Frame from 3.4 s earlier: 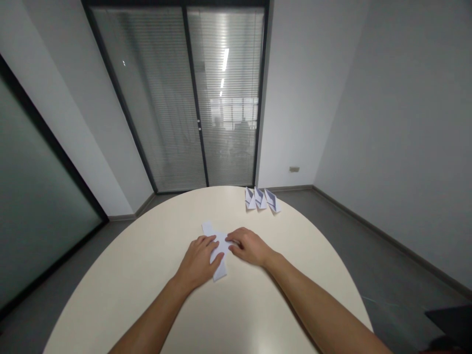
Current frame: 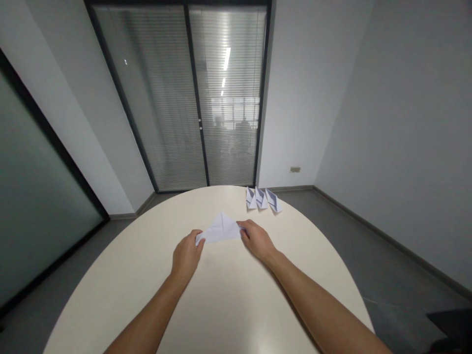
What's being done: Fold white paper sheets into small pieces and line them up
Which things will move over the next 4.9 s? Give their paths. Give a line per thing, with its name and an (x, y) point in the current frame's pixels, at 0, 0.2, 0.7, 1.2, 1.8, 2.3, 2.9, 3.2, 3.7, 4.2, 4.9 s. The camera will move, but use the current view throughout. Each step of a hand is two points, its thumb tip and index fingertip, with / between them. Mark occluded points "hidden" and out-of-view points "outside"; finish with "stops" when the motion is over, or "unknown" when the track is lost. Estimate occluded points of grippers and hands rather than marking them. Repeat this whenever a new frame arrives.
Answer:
left hand: (201, 239)/(202, 234) (202, 240)/(203, 237) (201, 241)/(204, 236) (201, 241)/(205, 237) (204, 242)/(211, 239) (208, 241)/(210, 237) (206, 242)/(212, 238) (205, 242)/(210, 238) (205, 240)/(209, 236) (202, 242)/(208, 236) (205, 242)/(208, 232)
right hand: (243, 231)/(235, 226) (245, 230)/(241, 219) (245, 232)/(244, 220) (245, 231)/(240, 229) (238, 238)/(237, 239) (233, 242)/(232, 229) (230, 246)/(226, 231) (231, 243)/(229, 227) (238, 235)/(236, 227) (243, 232)/(238, 229) (244, 224)/(237, 220)

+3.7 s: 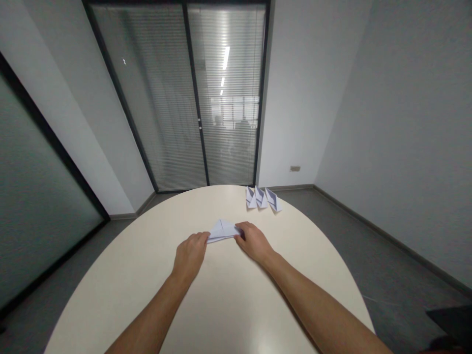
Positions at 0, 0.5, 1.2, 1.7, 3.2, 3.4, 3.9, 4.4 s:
folded white paper sheet: (222, 232) (222, 232) (223, 233) (223, 234) (223, 233) (223, 237) (224, 241) (227, 244)
left hand: (205, 240)/(208, 237) (202, 242)/(207, 237) (205, 242)/(207, 233) (215, 243)/(211, 225) (215, 243)/(218, 233) (219, 246)/(219, 234) (221, 251)/(222, 236) (225, 255)/(226, 239)
right hand: (237, 235)/(235, 227) (242, 232)/(238, 229) (244, 224)/(236, 221) (236, 229)/(231, 217) (228, 248)/(220, 243) (228, 252)/(221, 235) (225, 257)/(222, 235) (228, 253)/(226, 234)

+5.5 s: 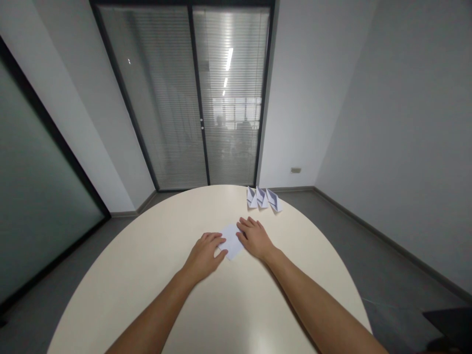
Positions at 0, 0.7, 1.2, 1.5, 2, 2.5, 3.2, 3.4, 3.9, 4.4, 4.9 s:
folded white paper sheet: (231, 242) (229, 241) (227, 240) (228, 243) (230, 243) (229, 241) (232, 243) (233, 246) (236, 251) (236, 254) (228, 248)
left hand: (225, 250)/(226, 240) (222, 253)/(224, 243) (218, 241)/(222, 242) (215, 240)/(219, 240) (217, 238)/(219, 239) (216, 240)/(224, 235) (222, 246)/(228, 242) (223, 250)/(228, 248) (224, 256)/(232, 255) (225, 261)/(234, 251) (220, 240)/(223, 237)
right hand: (239, 233)/(236, 223) (233, 259)/(230, 241) (231, 238)/(230, 243) (235, 236)/(230, 235) (240, 233)/(229, 226) (238, 234)/(231, 232) (239, 233)/(235, 232) (243, 229)/(241, 230) (243, 231)/(242, 234) (240, 231)/(239, 231) (233, 234)/(232, 223)

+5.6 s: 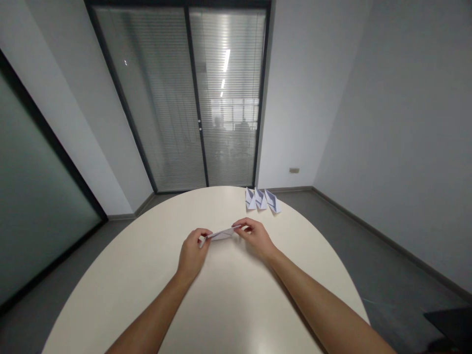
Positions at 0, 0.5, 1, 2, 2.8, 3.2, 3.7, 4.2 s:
folded white paper sheet: (222, 234) (221, 246) (226, 245) (226, 245) (226, 246) (226, 243) (226, 240) (224, 239)
left hand: (210, 237)/(211, 236) (203, 250)/(217, 245) (208, 253)/(220, 253) (220, 261)/(226, 250) (219, 261)/(228, 250) (218, 254)/(223, 252) (213, 246)/(215, 248) (211, 246)/(215, 241)
right hand: (235, 229)/(233, 226) (236, 243)/(231, 245) (242, 248)/(233, 248) (234, 259)/(232, 253) (237, 256)/(229, 248) (239, 249)/(231, 246) (238, 239)/(233, 238) (240, 239)/(231, 231)

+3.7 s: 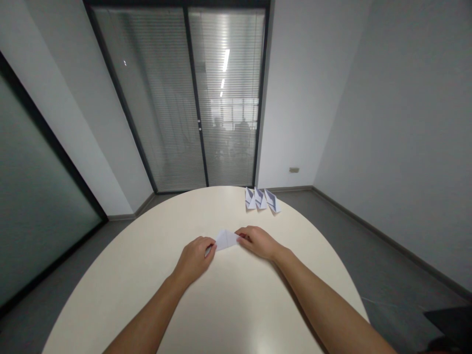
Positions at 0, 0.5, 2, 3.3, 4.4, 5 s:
left hand: (214, 246)/(216, 248) (212, 246)/(216, 241) (217, 247)/(220, 246) (221, 248)/(224, 244) (215, 241)/(216, 231) (216, 240)/(221, 232)
right hand: (239, 239)/(234, 238) (241, 239)/(232, 231) (229, 253)/(227, 234) (230, 251)/(228, 230) (233, 238)/(229, 239) (233, 234)/(234, 240)

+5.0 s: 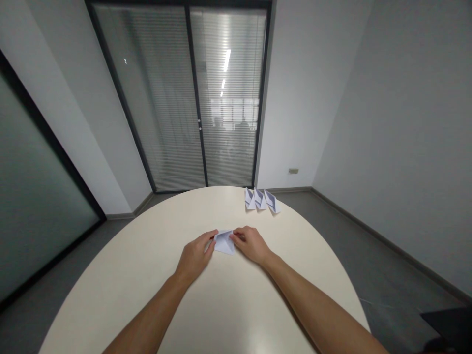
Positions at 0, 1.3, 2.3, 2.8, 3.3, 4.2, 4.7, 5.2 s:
left hand: (214, 242)/(218, 233) (216, 248)/(217, 251) (221, 251)/(221, 249) (218, 249)/(221, 246) (217, 249)/(221, 240) (219, 251)/(221, 239) (219, 250)/(220, 238) (217, 244)/(217, 229)
right hand: (231, 235)/(232, 241) (228, 251)/(224, 249) (224, 254)/(224, 237) (226, 255)/(225, 234) (225, 255)/(225, 235) (229, 245)/(234, 239) (227, 247)/(232, 236) (229, 242)/(228, 225)

